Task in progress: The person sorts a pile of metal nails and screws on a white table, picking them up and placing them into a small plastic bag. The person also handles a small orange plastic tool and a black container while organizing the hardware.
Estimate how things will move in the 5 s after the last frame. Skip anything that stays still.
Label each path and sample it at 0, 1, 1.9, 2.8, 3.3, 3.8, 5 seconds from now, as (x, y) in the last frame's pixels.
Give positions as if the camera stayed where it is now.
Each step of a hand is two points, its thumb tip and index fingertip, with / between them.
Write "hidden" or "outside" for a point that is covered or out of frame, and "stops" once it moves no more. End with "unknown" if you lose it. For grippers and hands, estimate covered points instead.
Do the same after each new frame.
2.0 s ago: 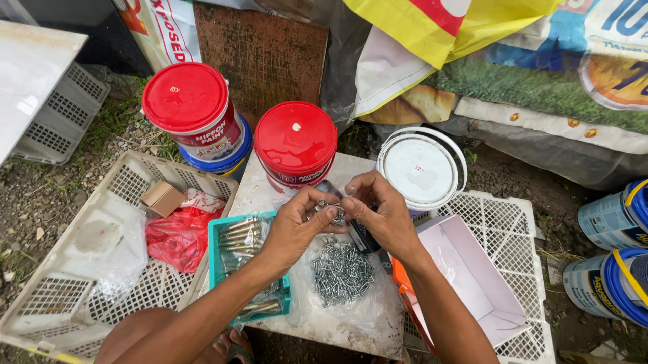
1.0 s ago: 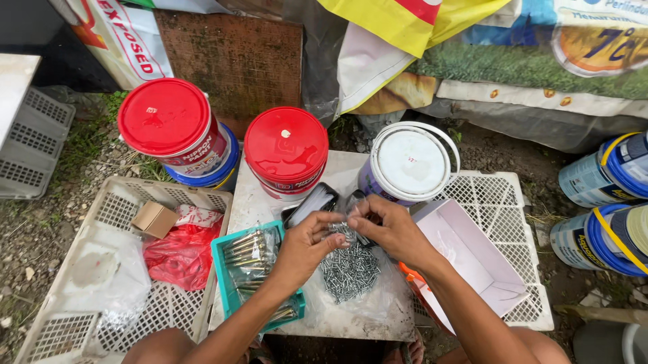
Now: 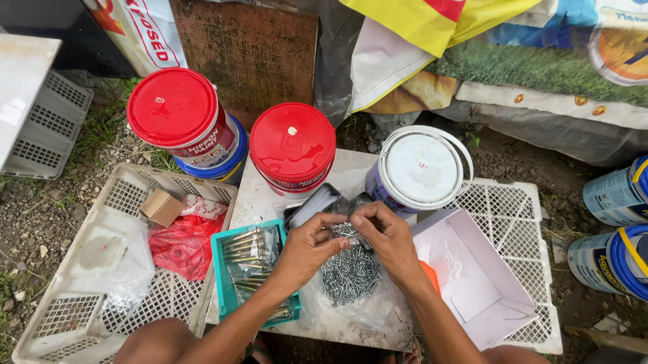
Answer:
small clear plastic bag of screws: (348, 233) (357, 233) (327, 219) (340, 220) (342, 223) (338, 226) (347, 232)
left hand: (345, 244)/(342, 222) (352, 240)/(353, 224) (319, 214)/(326, 205) (327, 221)/(334, 209) (328, 224)/(336, 212) (325, 223)/(334, 213) (332, 229)/(342, 221)
right hand: (355, 217)/(354, 219) (367, 227)/(368, 225) (348, 265)/(346, 251) (342, 266)/(345, 265) (340, 268)/(342, 269) (372, 233)/(371, 229) (379, 222)/(382, 222)

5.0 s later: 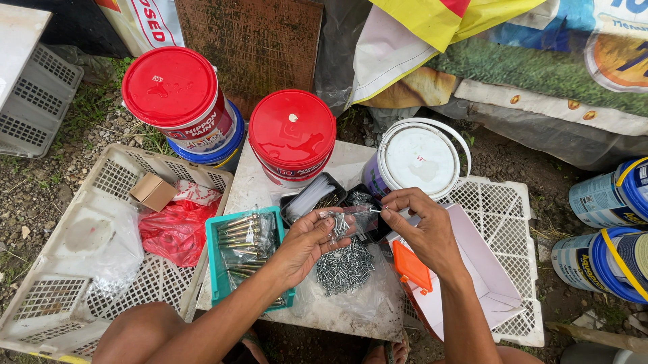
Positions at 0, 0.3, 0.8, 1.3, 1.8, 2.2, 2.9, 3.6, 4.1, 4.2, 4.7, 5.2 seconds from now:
small clear plastic bag of screws: (346, 222) (348, 223) (351, 226) (352, 226) (346, 220) (342, 216) (339, 212) (345, 222) (345, 221) (344, 220) (331, 205) (331, 208)
left hand: (331, 219)/(341, 211) (334, 220)/(342, 213) (336, 224)/(346, 217) (338, 224)/(347, 216) (332, 218)/(339, 209) (331, 219)/(336, 209) (326, 213)/(332, 201) (333, 220)/(340, 211) (332, 220)/(339, 210) (333, 220)/(339, 211) (321, 207)/(325, 195) (322, 209)/(329, 198)
right hand: (380, 211)/(383, 212) (383, 211)/(384, 212) (390, 207)/(388, 206) (387, 211)/(394, 206) (379, 213)/(379, 214) (336, 273)/(339, 260) (340, 245)/(343, 240) (376, 210)/(382, 203) (364, 226)/(361, 221) (366, 220)/(365, 218) (343, 268)/(347, 258) (358, 262)/(348, 261)

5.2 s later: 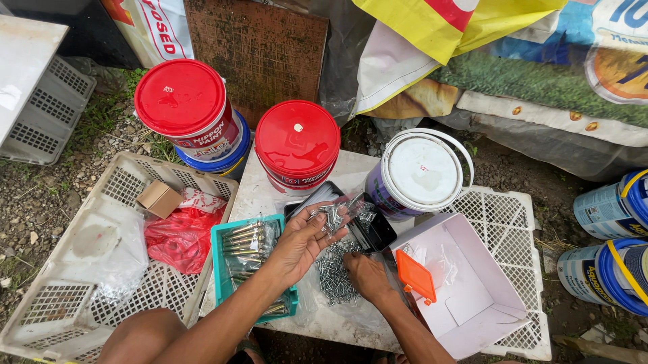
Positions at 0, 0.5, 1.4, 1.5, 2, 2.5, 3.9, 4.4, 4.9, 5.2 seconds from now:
small clear plastic bag of screws: (335, 215) (337, 216) (345, 221) (348, 223) (356, 239) (338, 216) (340, 220) (352, 233) (347, 237) (334, 215)
left hand: (326, 217)/(334, 206) (328, 218)/(334, 205) (331, 221)/(338, 212) (333, 224)/(341, 214) (343, 235)/(352, 226) (328, 218)/(336, 207) (328, 220)/(335, 208) (338, 231)/(345, 221) (339, 231)/(348, 221) (324, 212)/(329, 202)
right hand: (361, 271)/(352, 269) (360, 274)/(353, 267) (390, 217)/(381, 208) (392, 221)/(388, 208) (383, 227)/(384, 226) (340, 278)/(341, 259) (373, 225)/(374, 221) (379, 220)/(374, 223) (361, 244)/(353, 241) (381, 220)/(377, 218)

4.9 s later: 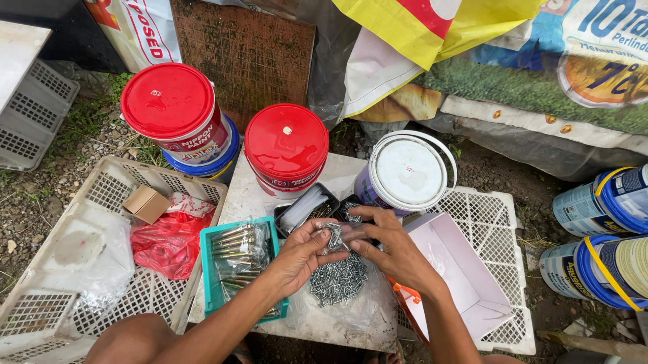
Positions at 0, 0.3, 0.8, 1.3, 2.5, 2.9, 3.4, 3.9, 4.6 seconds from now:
small clear plastic bag of screws: (337, 237) (323, 215) (328, 218) (331, 218) (333, 218) (326, 223) (332, 224) (331, 224) (344, 237)
left hand: (329, 231)/(337, 221) (314, 213)/(318, 203) (318, 217)/(326, 206) (320, 219)/(327, 207) (324, 222)/(329, 207) (326, 227)/(327, 214) (323, 224)/(332, 213) (323, 223)/(330, 210) (333, 234)/(343, 225)
right hand: (350, 243)/(343, 240) (370, 219)/(366, 218) (338, 273)/(338, 269) (339, 254)/(340, 248) (336, 262)/(336, 252) (333, 272)/(335, 268) (325, 276)/(328, 271) (327, 268)/(329, 267) (367, 227)/(368, 224)

